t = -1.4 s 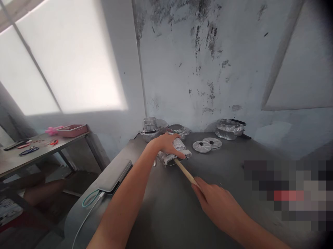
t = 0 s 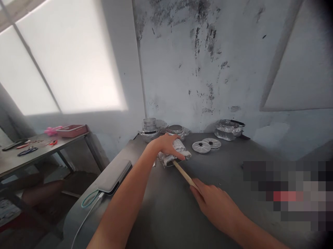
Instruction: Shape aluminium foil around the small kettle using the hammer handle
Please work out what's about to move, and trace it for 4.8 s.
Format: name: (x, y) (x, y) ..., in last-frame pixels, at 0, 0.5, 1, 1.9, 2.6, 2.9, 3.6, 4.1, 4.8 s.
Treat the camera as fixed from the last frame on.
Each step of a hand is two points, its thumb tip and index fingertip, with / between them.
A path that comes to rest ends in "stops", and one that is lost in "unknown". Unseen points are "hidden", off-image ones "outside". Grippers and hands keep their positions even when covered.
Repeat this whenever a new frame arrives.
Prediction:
wooden-handled hammer: (189, 181) (191, 188) (187, 187) stops
left hand: (186, 159)/(181, 137) (182, 164)/(184, 140) (180, 163)/(184, 140) (180, 162)/(183, 139) (181, 162)/(183, 139) (182, 162)/(183, 139) stops
right hand: (194, 186)/(196, 193) (190, 190)/(191, 194) (176, 175)/(180, 186) (179, 179)/(186, 190) (178, 178)/(185, 189) (179, 177)/(185, 188) (179, 178)/(182, 187) stops

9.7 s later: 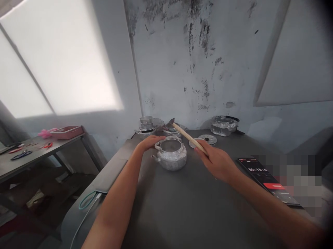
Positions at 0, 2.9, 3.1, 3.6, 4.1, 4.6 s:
small foil-wrapped kettle: (172, 154) (162, 147) (168, 145) (163, 152) (167, 144) (165, 147)
wooden-handled hammer: (194, 141) (213, 141) (213, 141) (213, 142) (207, 143) (190, 153)
left hand: (167, 137)/(166, 141) (166, 132)/(168, 129) (168, 126)/(171, 123) (158, 139)/(165, 134) (158, 138)/(158, 134) (163, 137)/(155, 137)
right hand: (197, 150)/(195, 147) (207, 140)/(203, 144) (206, 141)/(204, 147) (205, 143)/(206, 149) (202, 145)/(201, 151) (195, 162)/(202, 167)

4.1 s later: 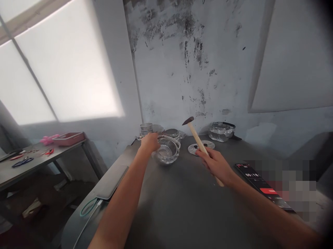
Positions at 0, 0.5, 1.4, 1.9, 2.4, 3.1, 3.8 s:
small foil-wrapped kettle: (166, 150) (164, 153) (164, 162) (169, 156) (170, 155) stops
wooden-handled hammer: (203, 149) (188, 159) (185, 177) (187, 171) (184, 176) (189, 180) (189, 183)
left hand: (158, 144)/(158, 141) (162, 143)/(154, 144) (168, 162)/(172, 143) (175, 163)/(176, 143) (181, 148)/(177, 142) (182, 150)/(179, 145) (181, 148)/(179, 146)
right hand: (199, 151)/(198, 157) (193, 167)/(199, 172) (185, 179)/(189, 186) (186, 172)/(188, 178) (186, 179)/(175, 165) (185, 179)/(175, 165) (185, 180)/(176, 167)

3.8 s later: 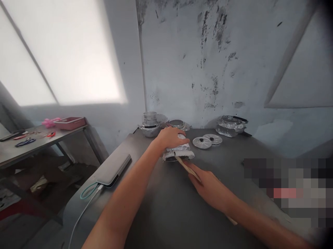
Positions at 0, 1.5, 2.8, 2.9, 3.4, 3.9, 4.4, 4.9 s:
wooden-handled hammer: (196, 177) (193, 182) (195, 183) (196, 185) (197, 183) (197, 182) (196, 183) (196, 175)
left hand: (190, 140)/(186, 137) (189, 137)/(184, 135) (192, 143)/(186, 135) (193, 151)/(189, 135) (188, 163)/(190, 136) (189, 161)/(188, 135) stops
right hand: (192, 174)/(182, 160) (184, 178)/(187, 188) (185, 181)/(188, 189) (185, 181)/(188, 188) (187, 178)/(188, 185) (186, 180)/(189, 186) (185, 180)/(187, 188) (192, 173)/(196, 186)

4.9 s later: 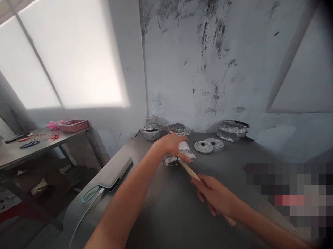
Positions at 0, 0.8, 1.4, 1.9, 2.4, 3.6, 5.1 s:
right hand: (193, 178)/(198, 192) (195, 183)/(187, 173) (195, 180)/(188, 170) (196, 181)/(188, 171) (195, 182)/(187, 170) (196, 181)/(188, 168) (196, 181)/(188, 164)

